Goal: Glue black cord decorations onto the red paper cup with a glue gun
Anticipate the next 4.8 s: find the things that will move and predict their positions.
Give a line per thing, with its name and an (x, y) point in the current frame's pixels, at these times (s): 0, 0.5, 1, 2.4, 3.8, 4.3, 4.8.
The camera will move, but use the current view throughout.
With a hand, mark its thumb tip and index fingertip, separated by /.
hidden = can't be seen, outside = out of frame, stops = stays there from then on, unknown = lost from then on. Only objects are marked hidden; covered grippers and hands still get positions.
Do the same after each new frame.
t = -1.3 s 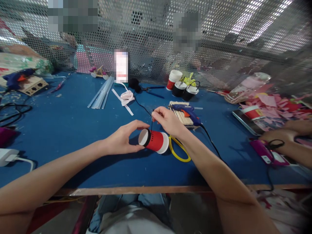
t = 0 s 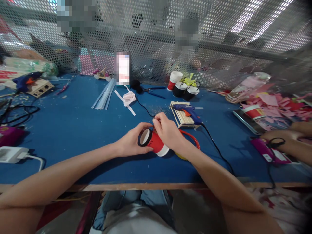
left hand: (153, 149)/(154, 128) (150, 148)/(153, 129) (147, 142)/(149, 132) (145, 141)/(152, 126) (146, 144)/(155, 122) (146, 144)/(154, 118) (148, 146)/(156, 124)
right hand: (155, 120)/(154, 122) (155, 124)/(155, 126) (155, 127)/(153, 129) (193, 108)/(192, 108) (184, 114)/(184, 114) (147, 130)/(148, 129) (149, 124)/(150, 124)

